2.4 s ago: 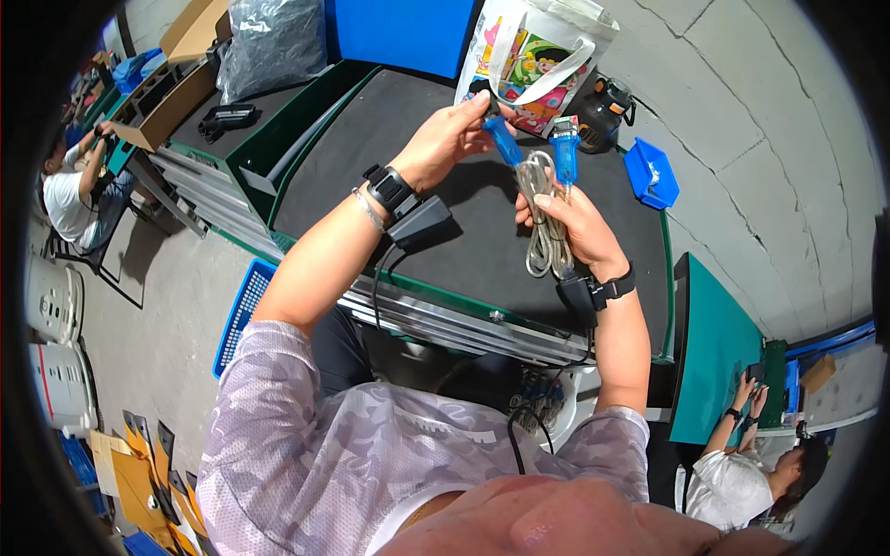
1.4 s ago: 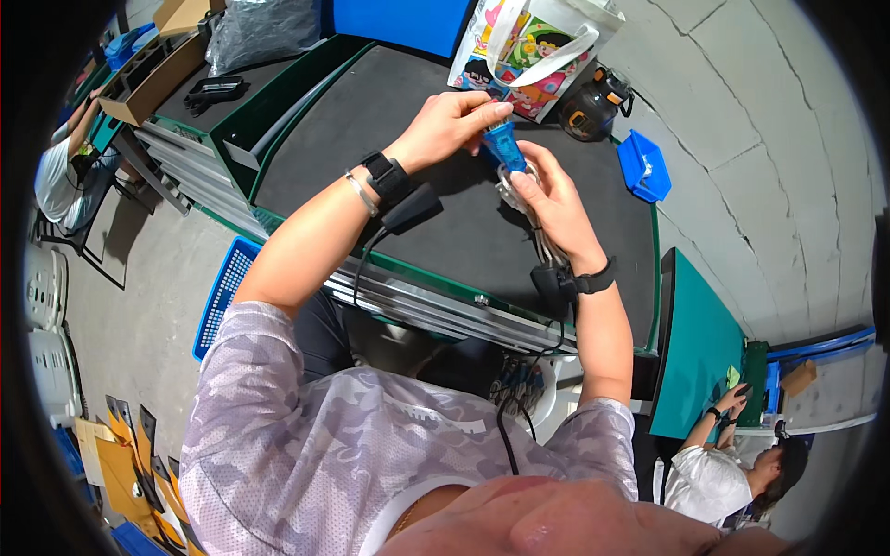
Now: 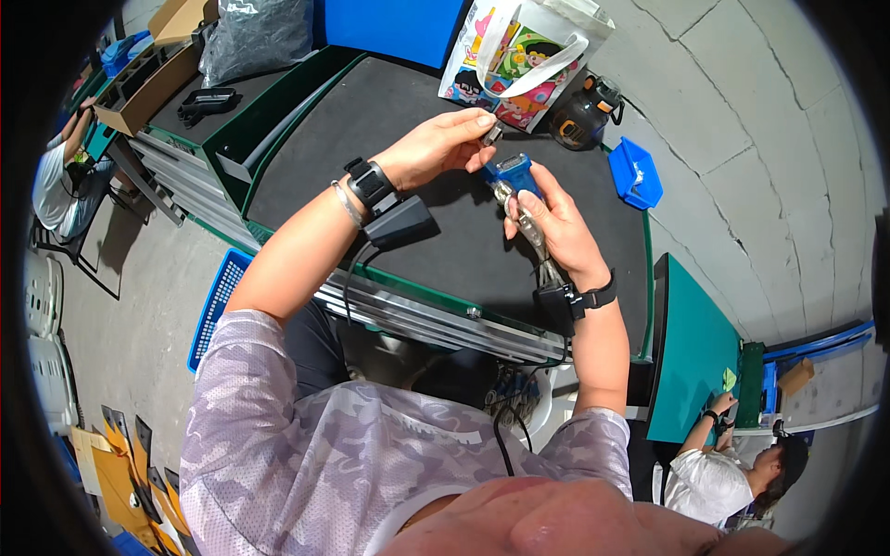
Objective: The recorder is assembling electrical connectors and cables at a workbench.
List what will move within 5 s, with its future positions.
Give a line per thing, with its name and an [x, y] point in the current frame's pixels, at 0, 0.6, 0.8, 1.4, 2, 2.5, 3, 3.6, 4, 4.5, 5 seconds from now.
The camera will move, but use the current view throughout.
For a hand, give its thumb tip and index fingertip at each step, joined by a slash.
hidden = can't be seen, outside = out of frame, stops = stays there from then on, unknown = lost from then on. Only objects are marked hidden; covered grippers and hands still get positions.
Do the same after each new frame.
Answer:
coiled silver cable with blue connector: [527, 215] [522, 210] [520, 209] [520, 210] [520, 209] [518, 212] [514, 210] [498, 223] [507, 225] stops
coiled silver cable with blue connector: hidden hidden hidden hidden hidden hidden hidden [497, 177] [510, 171] [526, 173] [528, 195]
small red serial adapter board: [492, 135] [499, 150] [500, 149] [497, 147] [498, 144] [499, 148] [491, 154] [446, 184] stops
small green and red serial adapter board: hidden hidden hidden hidden hidden hidden hidden [468, 143] [458, 147] [474, 133] [506, 171]
left hand: [488, 116]/[497, 136] [501, 136]/[505, 150] [503, 140]/[506, 152] [503, 142]/[500, 151] [503, 141]/[503, 149] [504, 146]/[503, 153] [500, 146]/[494, 158] [459, 122]/[453, 125] [471, 122]/[462, 125] [491, 134]/[490, 134] [510, 184]/[508, 167]
right hand: [520, 194]/[511, 162] [519, 189]/[509, 167] [518, 190]/[509, 167] [514, 191]/[507, 169] [514, 189]/[507, 166] [513, 187]/[506, 169] [529, 184]/[519, 173] [523, 220]/[519, 196] [529, 196]/[525, 173] [522, 198]/[533, 157] [511, 203]/[516, 179]

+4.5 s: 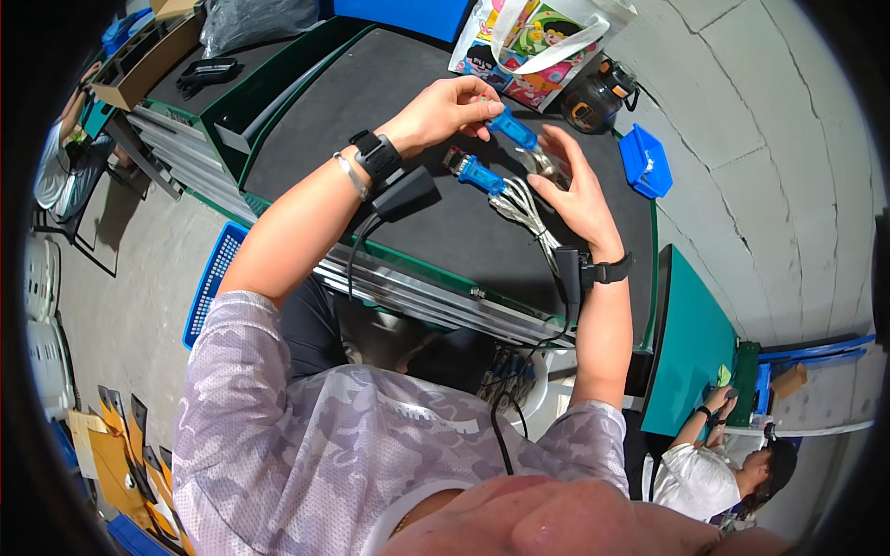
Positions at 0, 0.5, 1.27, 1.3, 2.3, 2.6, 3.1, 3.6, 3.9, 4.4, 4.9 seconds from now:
coiled silver cable with blue connector: [537, 153] [539, 175] [540, 180] [539, 180] [555, 178] [548, 178] [544, 180] [542, 178] [538, 179] [537, 180] [534, 165]
small green and red serial adapter board: [485, 108] [518, 150] [522, 154] [522, 154] [522, 127] [527, 146] [527, 152] [521, 151] [518, 154] [514, 154] [497, 124]
left hand: [503, 110]/[501, 111] [521, 163]/[520, 145] [521, 165]/[514, 148] [523, 166]/[517, 149] [518, 126]/[531, 128] [525, 145]/[536, 148] [523, 154]/[532, 154] [520, 160]/[526, 152] [515, 165]/[517, 152] [516, 166]/[515, 154] [504, 127]/[500, 125]
right hand: [531, 179]/[545, 137] [521, 182]/[527, 159] [527, 188]/[525, 187] [528, 188]/[525, 187] [540, 190]/[534, 163] [537, 194]/[533, 172] [531, 195]/[532, 174] [529, 190]/[530, 168] [523, 190]/[526, 170] [520, 185]/[525, 170] [538, 170]/[540, 164]

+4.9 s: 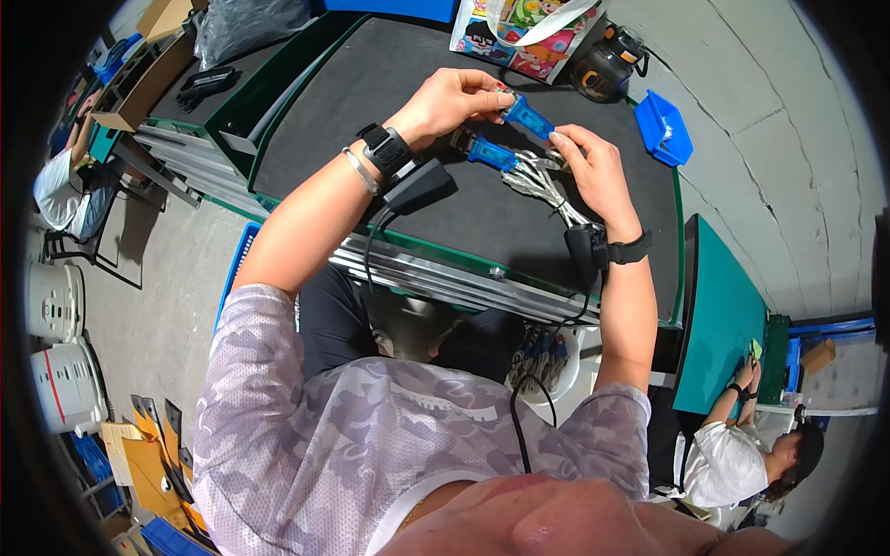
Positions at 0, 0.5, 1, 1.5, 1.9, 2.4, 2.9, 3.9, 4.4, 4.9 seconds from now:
coiled silver cable with blue connector: [528, 177] [528, 177] [517, 174] [449, 234] [277, 341] [277, 335] [262, 300] [270, 299] hidden hidden
coiled silver cable with blue connector: [547, 136] [545, 142] [532, 147] [504, 143] [320, 278] [284, 325] [269, 292] [274, 289] hidden hidden
small red serial adapter board: [462, 140] [462, 140] [459, 135] [410, 163] [258, 310] hidden hidden hidden hidden hidden
small green and red serial adapter board: [503, 97] [493, 99] [477, 118] [424, 108] [263, 290] hidden hidden hidden hidden hidden
left hand: [511, 100]/[507, 99] [502, 100]/[496, 105] [466, 57]/[464, 50] [479, 300]/[468, 245] [356, 293]/[349, 259] [290, 317]/[293, 318] [281, 298]/[282, 299] [283, 307]/[279, 304] [295, 357]/[293, 355] [293, 352]/[291, 353]
right hand: [551, 142]/[552, 135] [555, 144]/[556, 138] [541, 194]/[542, 153] [522, 204]/[517, 152] [369, 310]/[320, 252] [449, 225]/[445, 169] [454, 226]/[460, 170] [458, 226]/[472, 170] [455, 224]/[466, 167] [457, 220]/[460, 169]

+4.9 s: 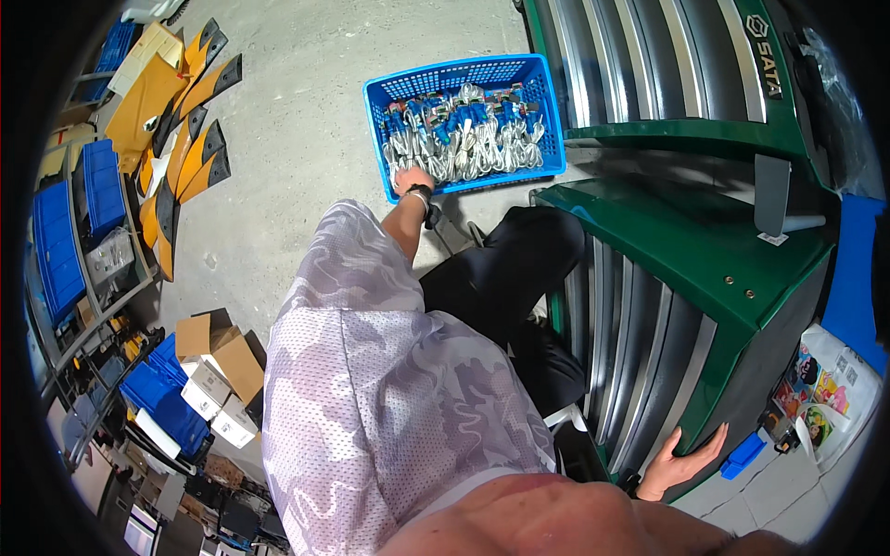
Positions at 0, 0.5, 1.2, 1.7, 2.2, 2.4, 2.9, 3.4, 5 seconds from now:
coiled silver cable with green-stickered blue connector: hidden hidden hidden hidden hidden hidden hidden [523, 380] [753, 448]
coiled silver cable with green-stickered blue connector: hidden hidden hidden hidden hidden hidden hidden [526, 373] [738, 442]
left hand: [398, 179]/[394, 175] [462, 181]/[459, 176] [537, 138]/[543, 132] [708, 435]/[715, 437] [732, 406]/[743, 392] [737, 395]/[748, 380] [744, 397]/[753, 381] [734, 396]/[742, 385] [782, 424]/[783, 410]
right hand: [689, 416]/[726, 411] [686, 422]/[726, 422] [679, 417]/[716, 423] [582, 465]/[587, 466] [517, 383]/[519, 390] [515, 373]/[516, 383] [508, 366]/[511, 373] [516, 377]/[516, 384] [746, 453]/[759, 440]

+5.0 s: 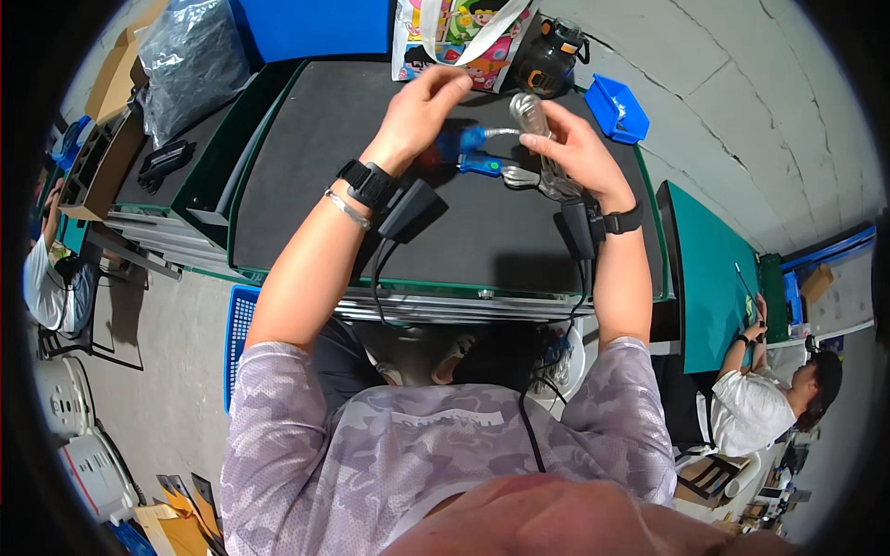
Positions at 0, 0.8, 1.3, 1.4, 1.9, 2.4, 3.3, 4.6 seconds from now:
coiled silver cable with green-stickered blue connector: [526, 125] [514, 133] [508, 143] [507, 147] [508, 153] [511, 150] [518, 151] [518, 108]
small green and red serial adapter board: [430, 156] hidden hidden hidden hidden hidden hidden [464, 181]
left hand: [469, 91]/[470, 86] [492, 103]/[489, 93] [495, 114]/[482, 109] [496, 115]/[483, 107] [487, 107]/[478, 101] [490, 115]/[476, 110] [485, 101]/[482, 93] [507, 128]/[522, 164]
right hand: [522, 139]/[519, 115] [510, 126]/[507, 96] [499, 136]/[499, 111] [498, 136]/[498, 115] [501, 133]/[494, 126] [503, 130]/[495, 124] [530, 118]/[502, 117] [520, 116]/[509, 114]

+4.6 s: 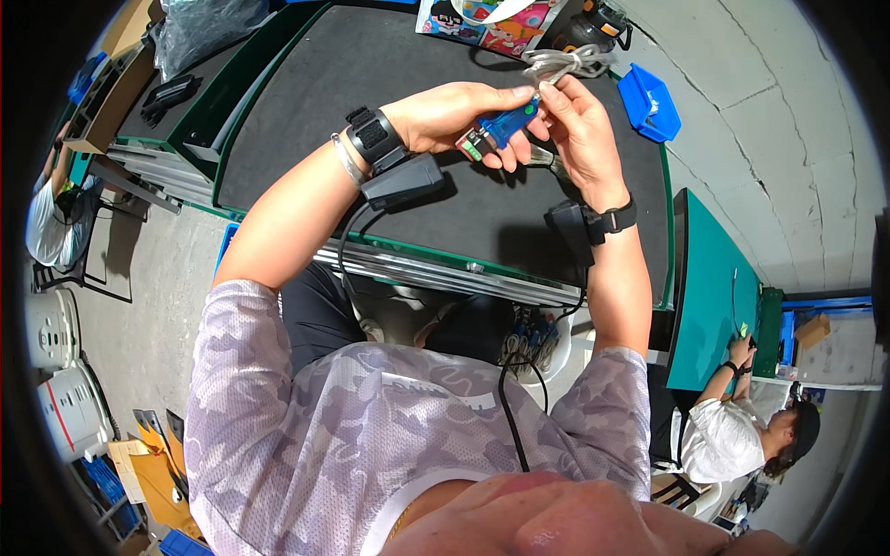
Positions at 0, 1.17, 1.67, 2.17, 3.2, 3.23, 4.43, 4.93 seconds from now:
coiled silver cable with green-stickered blue connector: [545, 78] [577, 77] [582, 78] [584, 81] [586, 85] [585, 85] [573, 83] [602, 93]
small green and red serial adapter board: [473, 145] [501, 114] [512, 105] [515, 101] [521, 80] [523, 79] [537, 89] [521, 88]
left hand: [529, 95]/[539, 138] [519, 74]/[536, 111] [522, 81]/[534, 105] [528, 104]/[525, 119] [513, 63]/[535, 70] [513, 64]/[534, 70] [529, 87]/[545, 83] [523, 95]/[523, 83]
right hand: [545, 86]/[534, 83] [562, 83]/[561, 70] [559, 80]/[553, 74] [558, 80]/[532, 80] [606, 75]/[575, 74] [607, 76]/[575, 75] [592, 79]/[555, 78] [562, 84]/[552, 89]

